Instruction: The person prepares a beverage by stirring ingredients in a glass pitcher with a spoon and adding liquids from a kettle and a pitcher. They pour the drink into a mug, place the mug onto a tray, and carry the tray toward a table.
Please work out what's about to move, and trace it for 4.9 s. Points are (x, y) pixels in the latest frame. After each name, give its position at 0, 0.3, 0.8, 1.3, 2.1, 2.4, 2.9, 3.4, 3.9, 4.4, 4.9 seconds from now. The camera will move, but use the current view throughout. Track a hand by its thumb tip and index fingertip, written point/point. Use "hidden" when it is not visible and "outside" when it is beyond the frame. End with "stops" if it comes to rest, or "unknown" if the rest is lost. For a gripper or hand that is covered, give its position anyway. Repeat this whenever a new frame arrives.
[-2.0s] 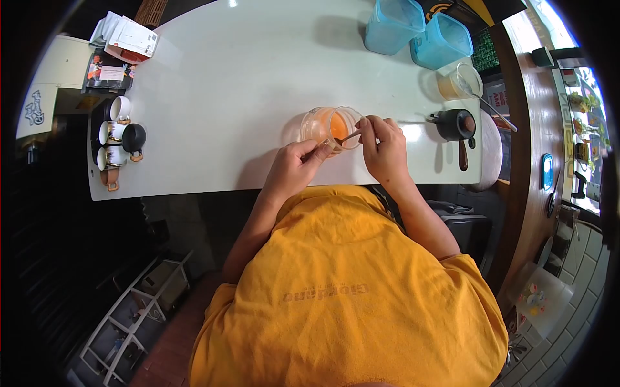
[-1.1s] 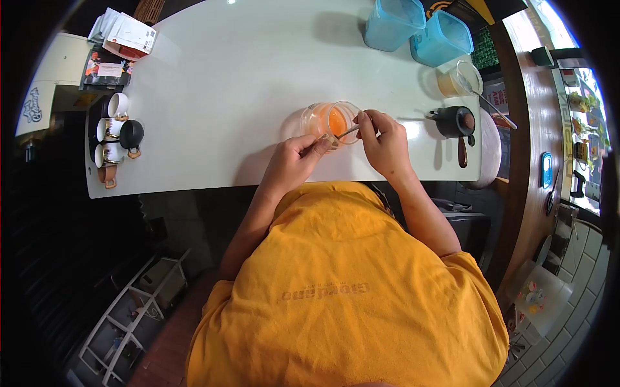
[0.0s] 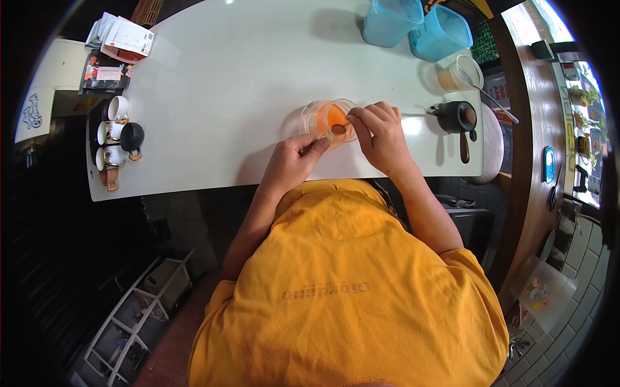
small glass pitcher: (328, 122) (329, 122) (329, 120) (325, 107) (329, 115) (346, 121) (360, 154) (341, 207) (422, 256) (471, 276) (451, 274)
long metal stirring spoon: (345, 127) (342, 122) (351, 119) (358, 115) (410, 123) (404, 119) (408, 126) stops
left hand: (327, 140)/(318, 155) (327, 140)/(318, 155) (308, 133)/(309, 150) (302, 127)/(301, 147) (309, 142)/(307, 158) (326, 146)/(323, 164) (338, 177)/(332, 195) (314, 225)/(307, 234) (398, 265)/(378, 271) (456, 288)/(435, 294) (428, 289)/(413, 292)
right hand: (357, 118)/(353, 116) (351, 125)/(347, 123) (376, 118)/(373, 116) (386, 148)/(387, 141) (424, 145)/(421, 140) (419, 145)/(420, 143) (417, 147)/(421, 146) (445, 220)/(446, 219) (520, 331)/(517, 331) (541, 327)/(542, 316) (545, 336)/(538, 322)

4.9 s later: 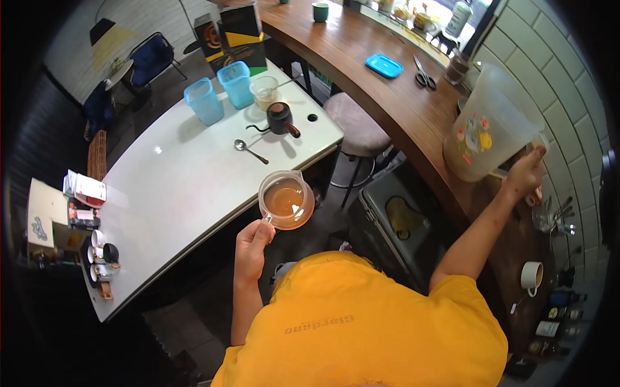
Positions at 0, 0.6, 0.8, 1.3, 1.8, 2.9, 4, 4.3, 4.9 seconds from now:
small glass pitcher: (286, 200) (232, 207) (223, 211) (220, 226) (223, 230) (230, 228) (233, 229) (235, 229) (239, 231)
large translucent plastic jug with flower print: (489, 126) (412, 132) (359, 156) (324, 169) (322, 169) (320, 173) (321, 171) (323, 173) (326, 176)
left hand: (263, 222)/(269, 240) (213, 231)/(224, 247) (205, 237)/(217, 254) (207, 254)/(221, 269) (212, 259)/(228, 266) (220, 252)/(232, 267) (225, 252)/(234, 267) (227, 253)/(237, 267) (230, 254)/(240, 269)
right hand: (543, 146)/(523, 154) (510, 91)/(474, 88) (457, 73)/(415, 96) (372, 70)/(387, 119) (352, 69)/(381, 121) (334, 78)/(376, 125) (323, 79)/(369, 121) unknown

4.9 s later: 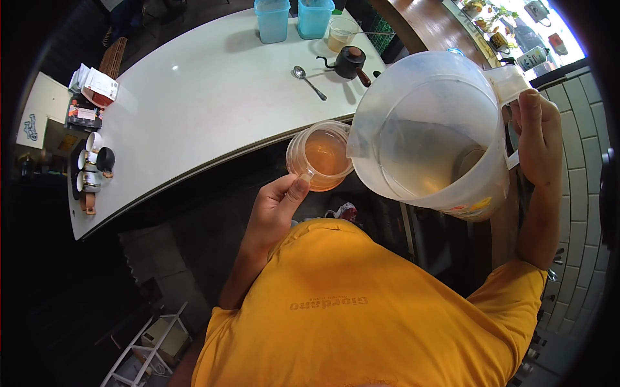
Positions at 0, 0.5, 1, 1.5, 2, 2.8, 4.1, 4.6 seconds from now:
small glass pitcher: (321, 156) (322, 156) (324, 156) (326, 155) (328, 155) hidden (339, 155) (342, 153)
large translucent plastic jug with flower print: (431, 134) (433, 136) (433, 137) (433, 137) (435, 139) (438, 142) hidden (447, 143)

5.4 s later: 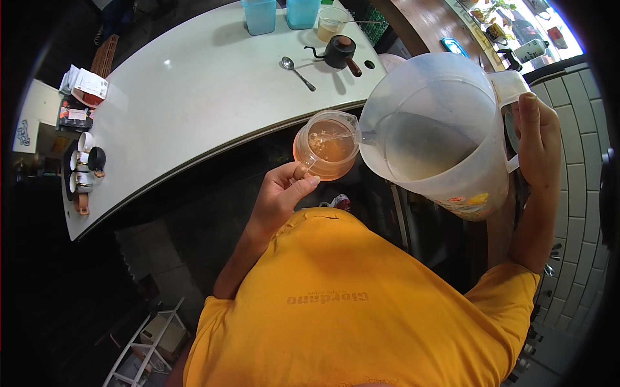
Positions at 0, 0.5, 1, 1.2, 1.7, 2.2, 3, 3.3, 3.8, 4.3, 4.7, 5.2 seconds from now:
small glass pitcher: (328, 146) (329, 147) (332, 146) (334, 146) (336, 147) (336, 150) (340, 151) (342, 151) (344, 147) (352, 145) (366, 142) (402, 130)
large translucent plastic jug with flower print: (438, 134) (437, 135) (440, 136) (441, 137) (441, 139) (441, 141) (445, 149) (445, 153) (447, 156) (450, 159) (459, 162) (515, 173)
right hand: (528, 87)/(520, 125) (527, 90)/(522, 128) (530, 93)/(522, 127) (531, 95)/(523, 129) (532, 97)/(523, 130) (534, 103)/(523, 134) (535, 120)/(517, 137) (537, 122)/(525, 150) (538, 124)/(528, 156) (541, 132)/(529, 161) (552, 154)/(533, 179) (581, 211)/(558, 206)

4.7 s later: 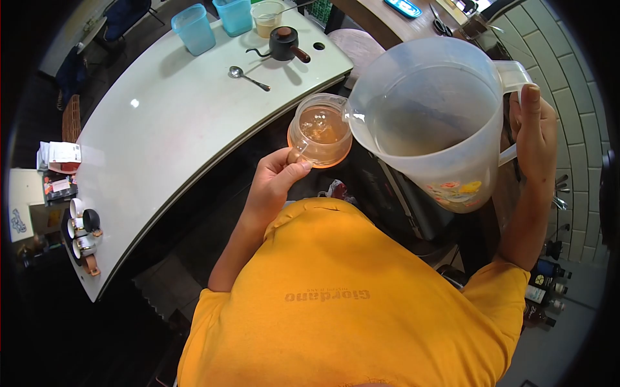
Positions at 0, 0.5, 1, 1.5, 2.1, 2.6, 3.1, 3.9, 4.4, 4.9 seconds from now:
small glass pitcher: (321, 131) (353, 107) (385, 116) (380, 114) (267, 135) (162, 180) (166, 137) (174, 115) (167, 118) (165, 120)
long metal stirring spoon: (249, 79) (249, 79) (249, 79) (249, 79) (249, 79) (250, 79) (241, 64) (194, 72) (165, 99) (159, 110)
large translucent plastic jug with flower print: (432, 120) (499, 115) (515, 101) (508, 94) stops
left hand: (306, 165)/(297, 176) (327, 136)/(317, 147) (360, 139)/(346, 149) (358, 139)/(346, 148) (251, 171)/(245, 184) (165, 211)/(165, 218) (164, 163)/(164, 172) (172, 138)/(171, 143) (166, 139)/(163, 147) (168, 140)/(167, 144)
right hand: (531, 84)/(517, 119) (580, 140)/(554, 140) (569, 142)/(551, 146) (559, 136)/(544, 135) (386, 79)/(387, 79) (258, 90)/(273, 89) (251, 68)/(258, 69) (210, 49)/(203, 56) (165, 91)/(163, 90) (160, 104)/(159, 102)

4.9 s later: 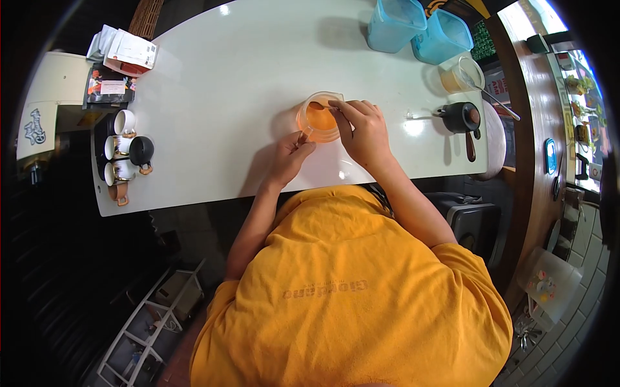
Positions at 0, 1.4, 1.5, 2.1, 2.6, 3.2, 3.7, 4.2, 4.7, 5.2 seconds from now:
long metal stirring spoon: (324, 106) (312, 120) (315, 124) (320, 118) (315, 117) (318, 114) (338, 113) (346, 122) (390, 128) (417, 122)
left hand: (312, 145)/(309, 150) (307, 147)/(308, 145) (307, 148)/(308, 145) (306, 155)/(308, 140) (307, 156)/(308, 142) (307, 156)/(308, 141) (305, 153)/(306, 140) (302, 152)/(302, 138) (302, 149)/(301, 137) (298, 141)/(301, 140)
right hand: (338, 111)/(336, 104) (326, 120)/(317, 116) (326, 124)/(318, 120) (326, 124)/(322, 120) (324, 118)/(319, 113) (325, 117)/(323, 113) (364, 132)/(362, 124) (366, 153)/(364, 142) (418, 150)/(415, 143) (431, 143)/(428, 139)

